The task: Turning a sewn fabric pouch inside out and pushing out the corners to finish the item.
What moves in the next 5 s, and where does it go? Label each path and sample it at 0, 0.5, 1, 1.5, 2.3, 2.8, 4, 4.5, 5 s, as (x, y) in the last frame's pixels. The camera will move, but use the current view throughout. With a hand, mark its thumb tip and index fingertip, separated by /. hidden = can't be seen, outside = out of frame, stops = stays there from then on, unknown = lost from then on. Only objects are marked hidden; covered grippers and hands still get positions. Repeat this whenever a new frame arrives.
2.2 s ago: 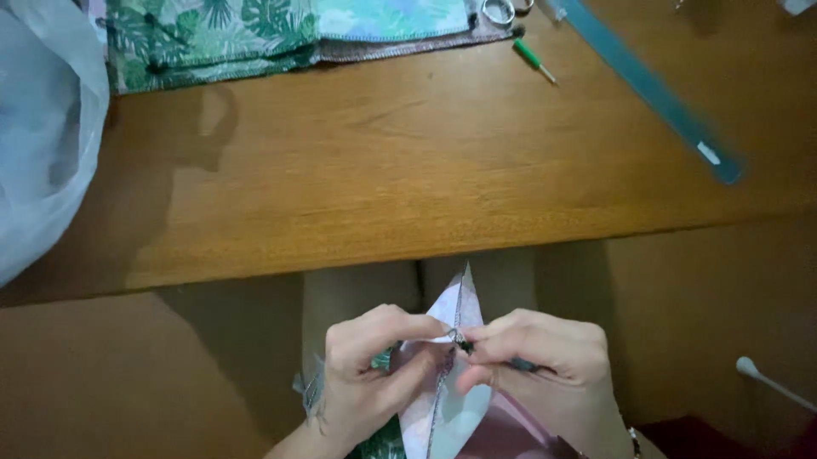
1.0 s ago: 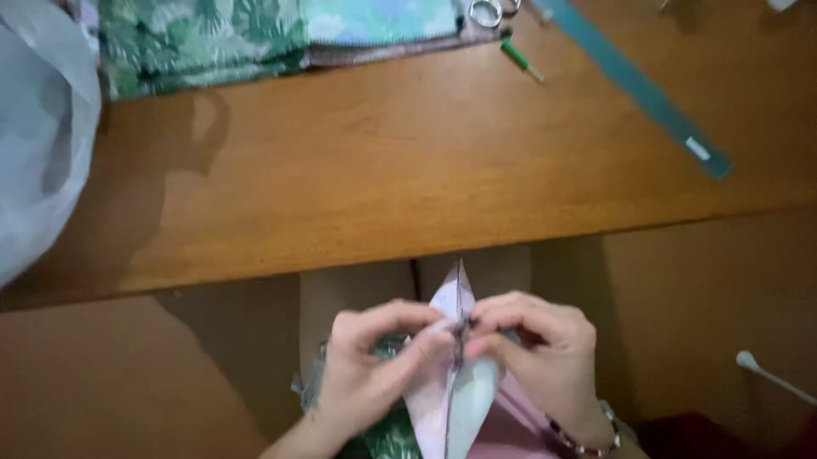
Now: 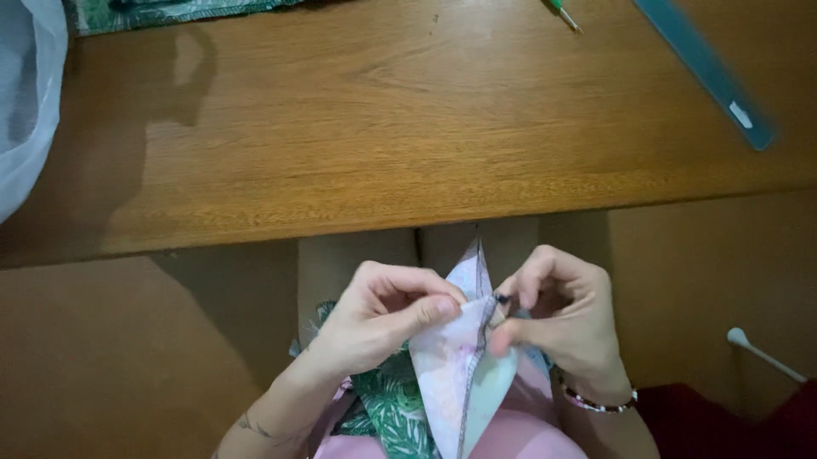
pink floral and green leaf-print fabric pouch: (447, 370) (440, 363) (447, 330) (428, 307) (369, 321) (363, 365) (432, 372) (425, 364) (419, 361)
left hand: (457, 306)/(464, 313) (451, 323)/(446, 322) outside outside (361, 273)/(379, 254) (392, 350)/(393, 300) (481, 336)/(496, 286) (441, 278)/(437, 281) (443, 392)/(436, 333)
right hand: (487, 343)/(533, 306) (510, 319)/(552, 317) (486, 295)/(468, 262) (485, 292)/(477, 246) (418, 268)/(434, 236) (407, 342)/(405, 285) (557, 309)/(518, 312) (478, 319)/(511, 259) (470, 348)/(465, 339)

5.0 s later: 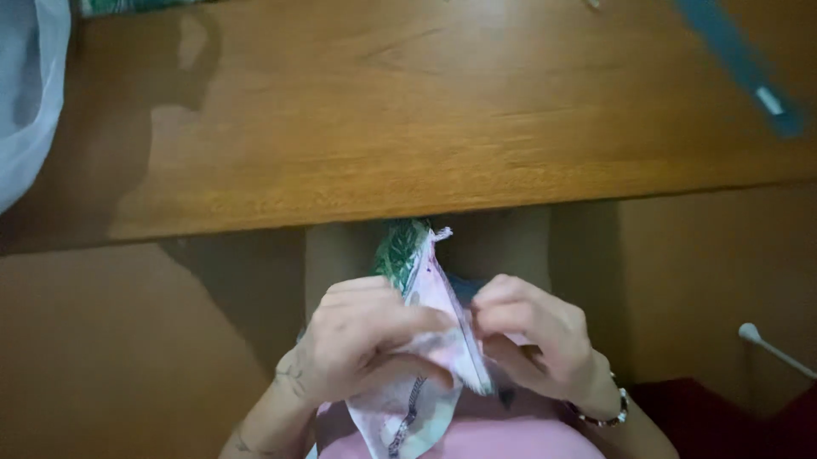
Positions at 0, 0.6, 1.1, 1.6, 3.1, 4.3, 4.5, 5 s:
pink floral and green leaf-print fabric pouch: (428, 351) (455, 338) (445, 343) (434, 338) (444, 333) (456, 340) (455, 342) (457, 358)
left hand: (452, 383)/(446, 323) (437, 315)/(475, 271) (467, 345)/(461, 309) (423, 315)/(433, 309) (447, 336)/(443, 260) (473, 293)/(519, 303) (471, 294)/(514, 311) (493, 312)/(500, 306)
right hand: (480, 339)/(476, 329) (503, 316)/(516, 284) (477, 313)/(497, 316) (479, 325)/(489, 320) (505, 326)/(535, 313) (539, 340)/(542, 315) (532, 332)/(529, 322) (528, 337)/(524, 307)

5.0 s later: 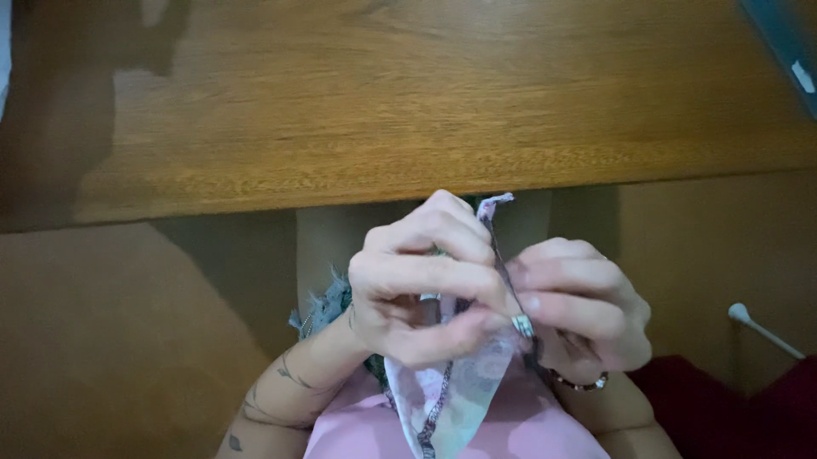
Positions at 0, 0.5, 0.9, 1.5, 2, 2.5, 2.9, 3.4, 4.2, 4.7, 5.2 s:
pink floral and green leaf-print fabric pouch: (457, 360) (452, 320) (427, 325) (447, 327) (462, 329) (455, 326) (446, 318) (453, 332) (457, 334) (449, 328) (455, 339)
left hand: (499, 314)/(506, 306) (490, 283)/(495, 250) (448, 294)/(412, 277) (414, 317)/(409, 307) (458, 341)/(467, 288) (426, 292)/(430, 285) (366, 263)/(398, 254) (449, 293)/(466, 290) (492, 300)/(483, 284) (473, 288)/(474, 278) (476, 293)/(473, 288)
right hand: (534, 337)/(530, 303) (524, 291)/(524, 280) (474, 304)/(493, 279) (517, 275)/(502, 287) (481, 322)/(495, 300) (503, 282)/(506, 280) (510, 281)/(497, 271) (507, 305)/(486, 280) (497, 287)/(501, 273) (487, 281)/(496, 266) (497, 276)/(490, 261)

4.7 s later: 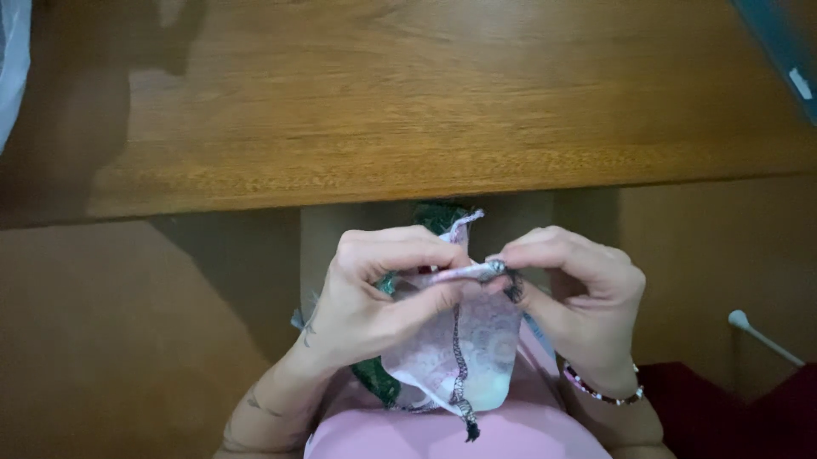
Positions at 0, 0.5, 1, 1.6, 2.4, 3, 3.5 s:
left hand: (478, 286)/(478, 275) (481, 291)/(477, 286) (466, 285)/(467, 276) (477, 339)/(463, 306) (463, 342)/(468, 324) (471, 355)/(474, 312) (474, 336)/(476, 311)
right hand: (491, 280)/(500, 265) (502, 274)/(494, 259) (495, 280)/(497, 260) (479, 344)/(490, 315) (496, 336)/(489, 317) (495, 345)/(496, 317) (494, 333)/(494, 314)

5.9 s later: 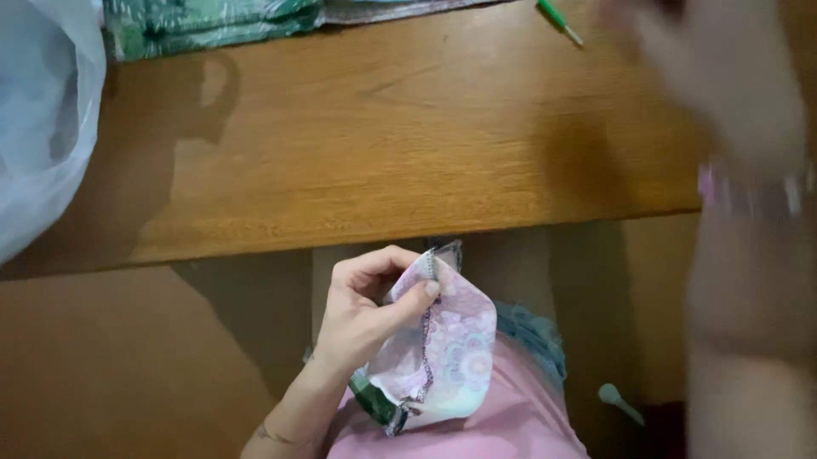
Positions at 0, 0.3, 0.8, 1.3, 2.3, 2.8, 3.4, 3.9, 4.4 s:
pink floral and green leaf-print fabric pouch: (431, 338) (432, 345) (432, 346) (430, 350) (443, 353) (441, 349) (444, 359) (446, 358) (447, 349)
left hand: (440, 286)/(435, 280) (443, 287)/(441, 280) (443, 288)/(441, 278) (432, 289)/(434, 286) (440, 298)/(444, 291) (436, 285)/(447, 286) (458, 301)/(467, 301) (439, 283)/(462, 292) (460, 316)/(453, 307)
right hand: (597, 61)/(584, 54) (469, 310)/(464, 295) (456, 302)/(460, 295) (447, 323)/(452, 297) (461, 298)/(459, 290) (467, 306)/(476, 301) (472, 340)/(483, 323) (489, 312)/(530, 302) (474, 320)/(483, 296)

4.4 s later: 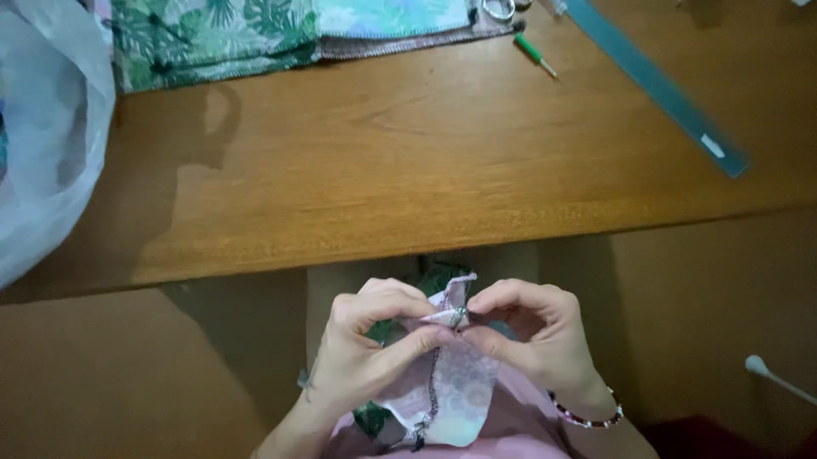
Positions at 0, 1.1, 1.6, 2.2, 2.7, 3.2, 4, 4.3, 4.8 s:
pink floral and green leaf-print fabric pouch: (439, 367) (423, 368) (396, 394) (453, 354) (482, 323) (412, 328) (455, 318) (460, 325) (461, 326)
left hand: (450, 334)/(443, 325) (415, 331)/(411, 334) (196, 452)/(203, 449) (290, 430)/(303, 429) (421, 345)/(423, 316) (426, 288)/(416, 260) (455, 294)/(445, 273) (458, 312)/(449, 304) (452, 306)/(445, 308)
right hand: (464, 338)/(472, 315) (492, 292)/(492, 288) (467, 318)/(461, 284) (585, 224)/(585, 230) (519, 231)/(502, 230) (431, 245)/(432, 234) (466, 277)/(465, 265) (484, 306)/(481, 281) (496, 317)/(489, 274)

